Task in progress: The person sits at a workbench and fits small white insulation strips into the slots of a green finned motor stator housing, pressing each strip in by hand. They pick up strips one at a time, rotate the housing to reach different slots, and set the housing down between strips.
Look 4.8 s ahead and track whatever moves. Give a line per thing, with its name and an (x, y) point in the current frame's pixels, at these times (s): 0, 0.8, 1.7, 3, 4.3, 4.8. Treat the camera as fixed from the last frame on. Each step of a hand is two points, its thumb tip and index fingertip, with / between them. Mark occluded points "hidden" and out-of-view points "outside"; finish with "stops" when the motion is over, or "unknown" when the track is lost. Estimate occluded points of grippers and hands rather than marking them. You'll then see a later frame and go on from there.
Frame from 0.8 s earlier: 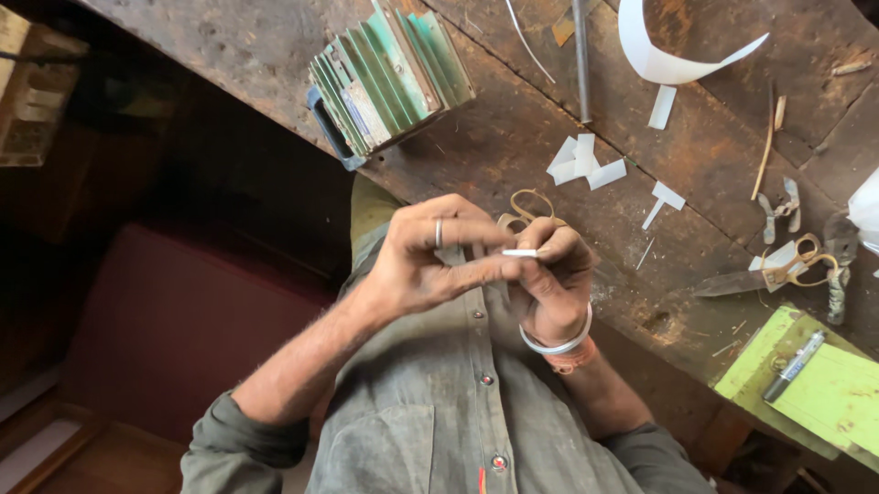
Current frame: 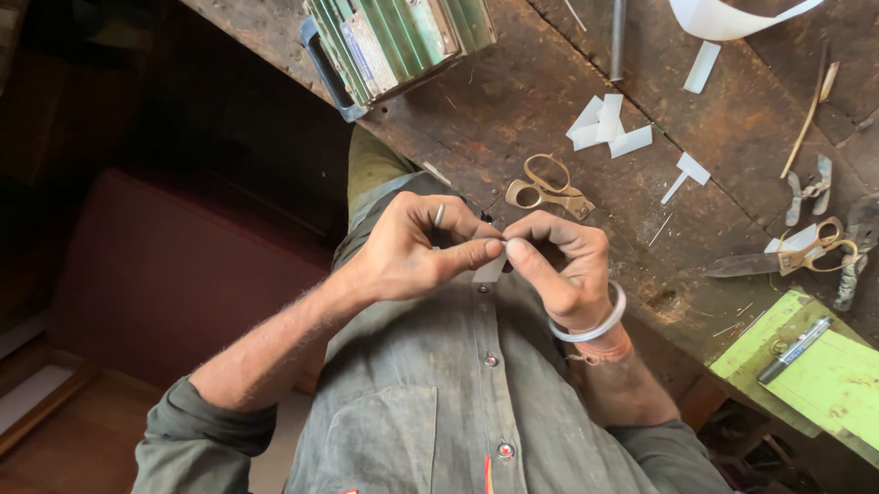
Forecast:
small white insulation strip: (490, 268) (487, 83) (493, 95) (506, 95) hidden hidden
brass-handled scissors: (552, 193) (565, 180) (526, 119) (536, 78) (559, 174) (544, 149)
left hand: (494, 251)/(491, 247) (499, 126)/(501, 110) (525, 199)/(509, 110) (540, 175)/(509, 86) (532, 84)/(518, 60) (566, 109)/(564, 86)
right hand: (517, 247)/(508, 247) (574, 200)/(581, 176) (523, 135)/(527, 117) (517, 81)/(537, 78) (564, 159)/(580, 129) (536, 103)/(549, 85)

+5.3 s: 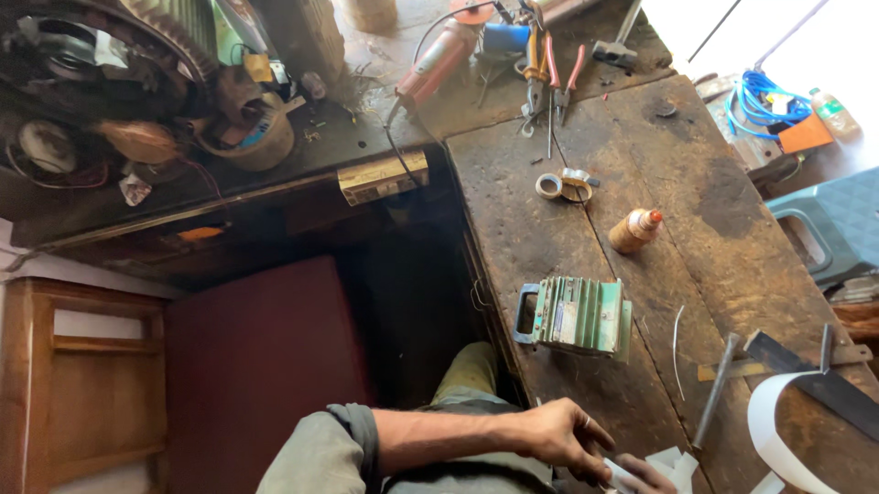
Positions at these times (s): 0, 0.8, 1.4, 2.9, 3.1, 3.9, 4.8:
small white insulation strip: hidden hidden hidden (606, 420) (599, 389) (605, 398) (608, 396)
brass-handled scissors: (631, 476) (631, 487) (631, 487) outside outside (671, 439) (653, 408)
left hand: (604, 474)/(605, 453) outside/(601, 493) (614, 476)/(614, 466) (585, 438)/(605, 438) (600, 425)/(598, 420) (605, 477)/(616, 409) (606, 474)/(624, 407)
right hand: (619, 443)/(628, 436) (601, 470)/(606, 459) (613, 472)/(611, 457) outside outside (635, 431)/(674, 422) (635, 413)/(650, 396)

